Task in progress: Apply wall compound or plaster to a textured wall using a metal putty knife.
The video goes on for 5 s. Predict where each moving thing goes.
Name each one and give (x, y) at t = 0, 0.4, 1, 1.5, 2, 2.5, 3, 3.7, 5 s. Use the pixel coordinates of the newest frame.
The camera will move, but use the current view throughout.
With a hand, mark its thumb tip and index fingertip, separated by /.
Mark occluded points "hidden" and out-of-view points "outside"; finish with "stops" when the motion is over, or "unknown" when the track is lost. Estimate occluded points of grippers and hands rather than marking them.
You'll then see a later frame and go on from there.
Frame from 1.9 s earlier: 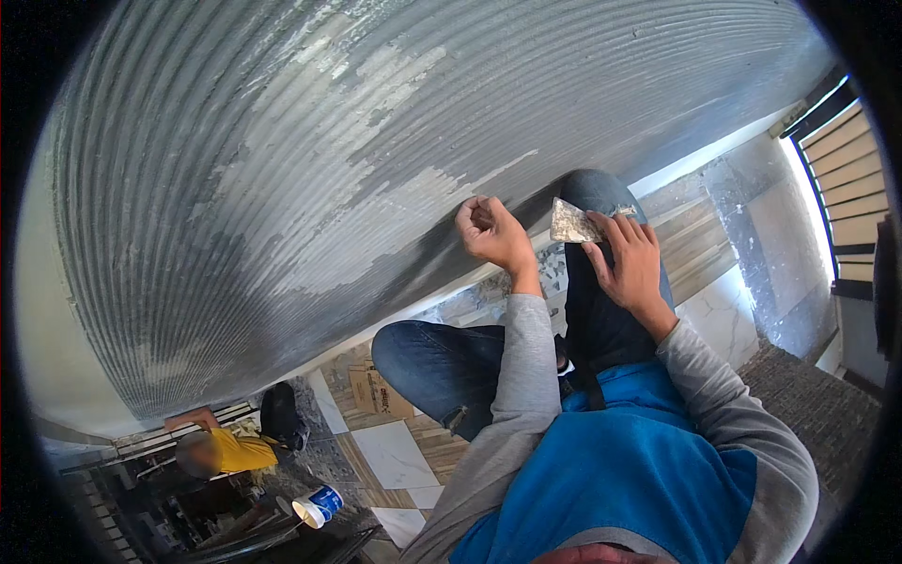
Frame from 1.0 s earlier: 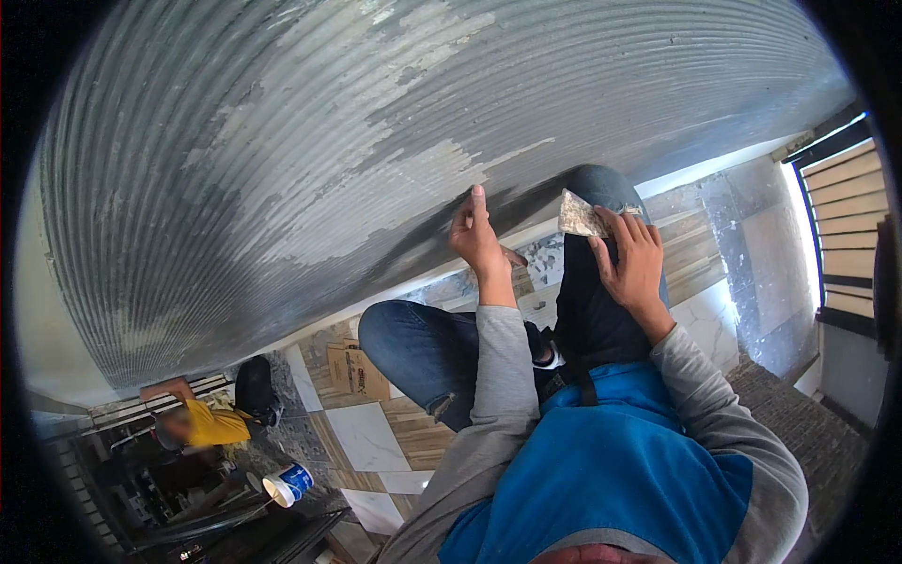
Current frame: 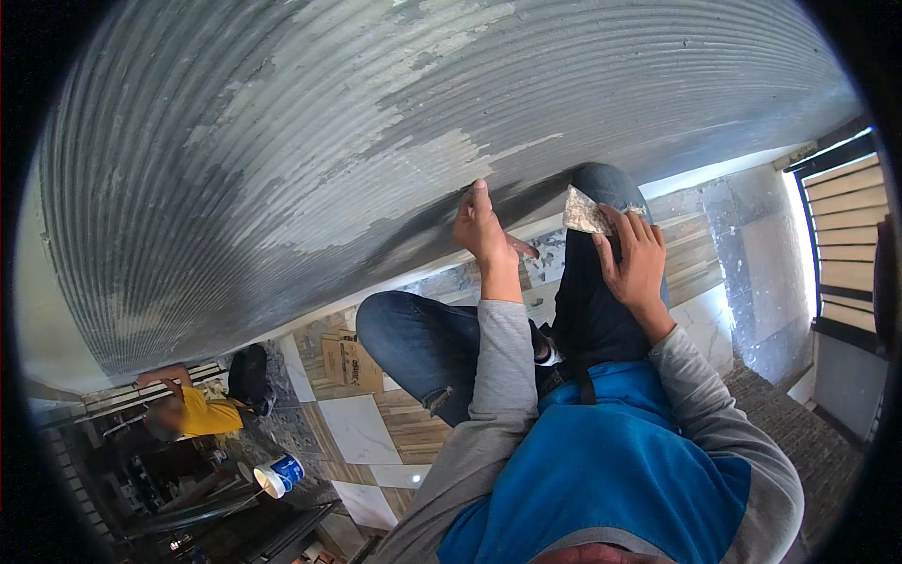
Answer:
metal putty knife with wooden handle: (596, 219) (595, 218) (580, 221) (457, 241) (449, 213) (456, 187) (457, 188) (452, 188) (513, 212)
reddish-brown sandpaper strip: (521, 247) (526, 247) (460, 269) (411, 285) (419, 274) hidden hidden hidden (411, 278)
left hand: (479, 183)/(483, 186) (481, 181)/(483, 181) (483, 208)/(484, 209) (384, 228)/(400, 224) (375, 220)/(394, 219) (374, 215)/(396, 214) (371, 214)/(392, 212) (374, 212)/(395, 210) (372, 223)/(388, 224)
right hand: (598, 234)/(607, 205) (598, 233)/(606, 204) (589, 236)/(591, 207) (486, 245)/(450, 225) (473, 219)/(433, 204) (462, 200)/(461, 196) (462, 198)/(454, 186) (456, 203)/(456, 197) (514, 229)/(517, 230)

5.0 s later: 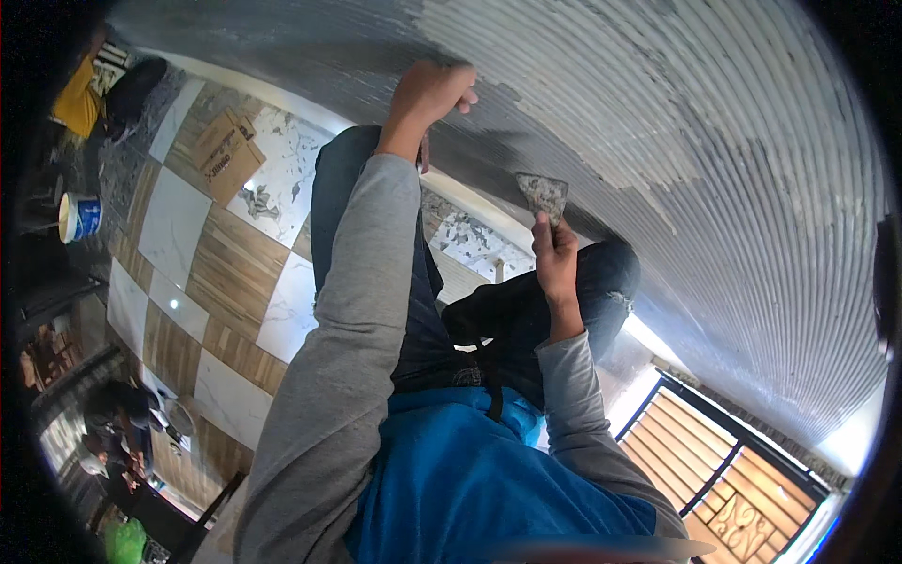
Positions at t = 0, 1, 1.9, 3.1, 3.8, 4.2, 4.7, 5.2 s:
metal putty knife with wooden handle: (547, 207) (594, 234) (612, 239) (611, 236) (596, 221) (578, 215) stops
reddish-brown sandpaper strip: (424, 152) (476, 213) (541, 239) (544, 250) (529, 240) hidden hidden hidden
left hand: (468, 78)/(466, 93) (564, 171)/(552, 180) (592, 181)/(583, 182) (601, 186)/(592, 181) (579, 166)/(571, 163) (573, 172)/(570, 170) (575, 172)/(566, 169) (580, 173)/(570, 172)
right hand: (535, 218)/(529, 218) (601, 248)/(569, 231) (622, 252)/(593, 226) (611, 242)/(588, 225) (587, 232)/(594, 212) (578, 240)/(598, 200) stops

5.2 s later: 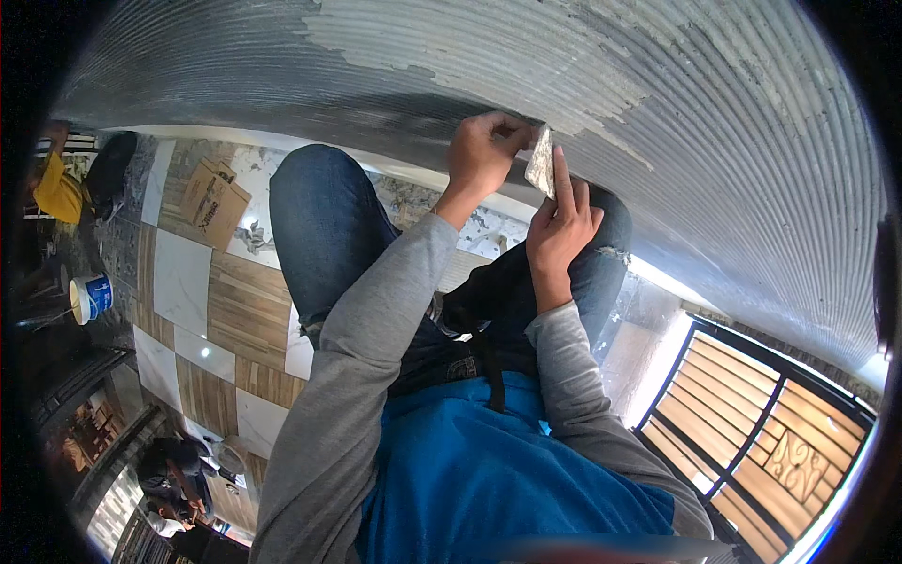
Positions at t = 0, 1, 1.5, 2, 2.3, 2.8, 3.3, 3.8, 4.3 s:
metal putty knife with wooden handle: (544, 173) (531, 158) (508, 157) (510, 155) (510, 156) (509, 155) (510, 154) (501, 149) (501, 150)
left hand: (533, 131)/(524, 132) (542, 151)/(527, 157) (523, 151)/(501, 148) (533, 152)/(514, 150) (535, 152)/(515, 147) (531, 149)/(512, 144) (530, 147)/(508, 143) (523, 143)/(502, 137) (523, 143)/(499, 134)
right hand: (554, 197)/(558, 152) (509, 182)/(563, 160) (483, 173)/(546, 154) (482, 173)/(545, 155) (480, 172)/(544, 154) (480, 170)/(543, 154) (481, 167)/(546, 152) (474, 160)/(536, 145) (473, 160)/(535, 146)

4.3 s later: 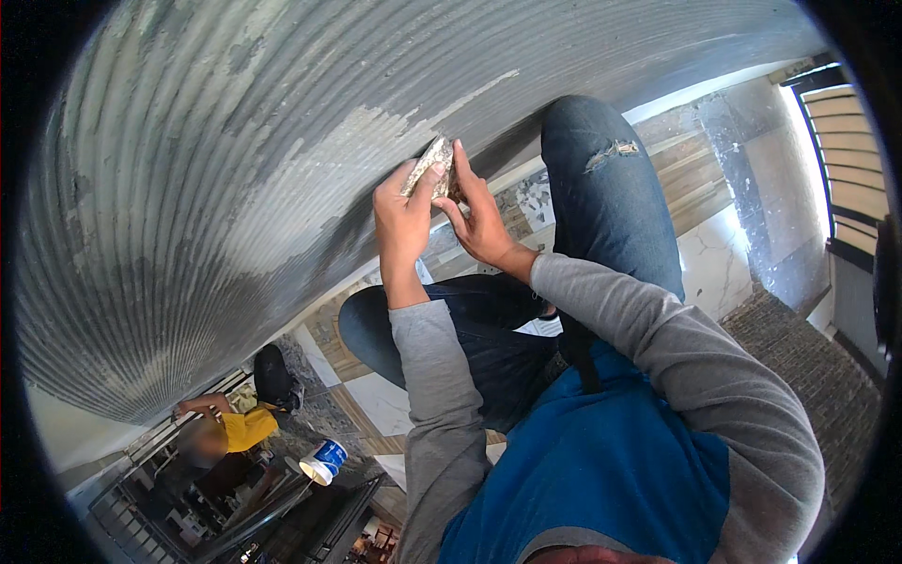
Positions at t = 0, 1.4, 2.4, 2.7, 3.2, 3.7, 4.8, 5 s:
metal putty knife with wooden handle: (440, 179) (449, 182) (447, 181) (451, 181) (451, 179) (450, 179) (427, 206) (404, 242)
left hand: (437, 164)/(428, 168) (444, 165)/(447, 172) (442, 158)/(443, 171) (444, 156)/(446, 167) (445, 156)/(446, 165) (447, 156)/(447, 164) (404, 186)/(409, 188) (370, 223)/(378, 223)
right hand: (435, 205)/(459, 143) (448, 217)/(470, 153) (441, 211)/(467, 150) (444, 211)/(469, 150) (445, 210)/(472, 149) (445, 209)/(472, 149) (442, 220)/(447, 169) (451, 168)/(455, 155)

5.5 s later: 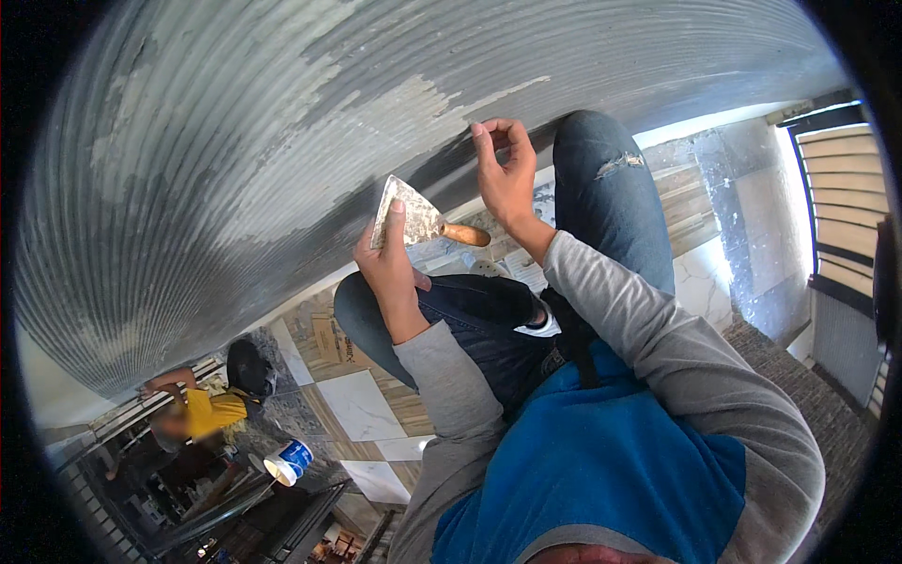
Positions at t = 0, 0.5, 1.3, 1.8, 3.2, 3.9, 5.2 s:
metal putty knife with wooden handle: (424, 221) (425, 219) (423, 220) (419, 219) (415, 217) (456, 214) (433, 146)
left hand: (391, 201)/(399, 204) (397, 201)/(404, 203) (401, 201)/(406, 203) (398, 201)/(404, 201) (400, 201)/(405, 207) (424, 193)/(436, 201) (394, 139)/(402, 153)
right hand: (473, 129)/(482, 130) (481, 126)/(488, 128) (480, 126)/(489, 126) (476, 124)/(482, 127) (488, 125)/(488, 131) (476, 253)/(478, 219) (468, 174)/(447, 116)

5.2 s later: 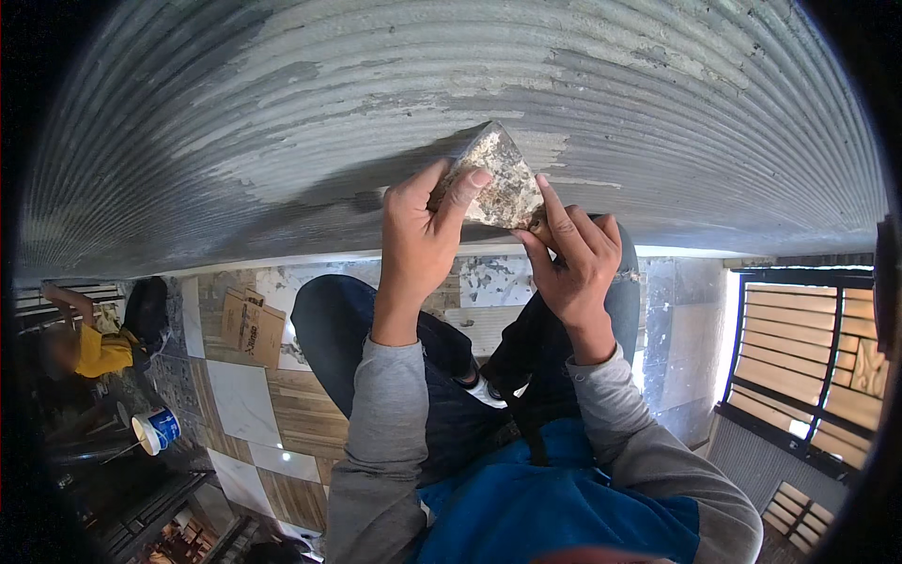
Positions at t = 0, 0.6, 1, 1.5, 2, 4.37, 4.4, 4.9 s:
metal putty knife with wooden handle: (507, 195) (506, 190) (509, 186) (531, 258) (523, 240) (521, 230) stops
left hand: (484, 169)/(469, 184) (483, 160)/(474, 173) (487, 159)/(474, 171) (428, 171)/(424, 148) (479, 139)/(480, 127) (485, 133)/(471, 129) (484, 132)/(471, 129) (450, 168)/(439, 179)
right hand: (514, 235)/(539, 175) (510, 230)/(537, 172) (504, 220)/(538, 165) (540, 275)/(553, 244) (531, 265)/(549, 244) (532, 257)/(545, 240) stops

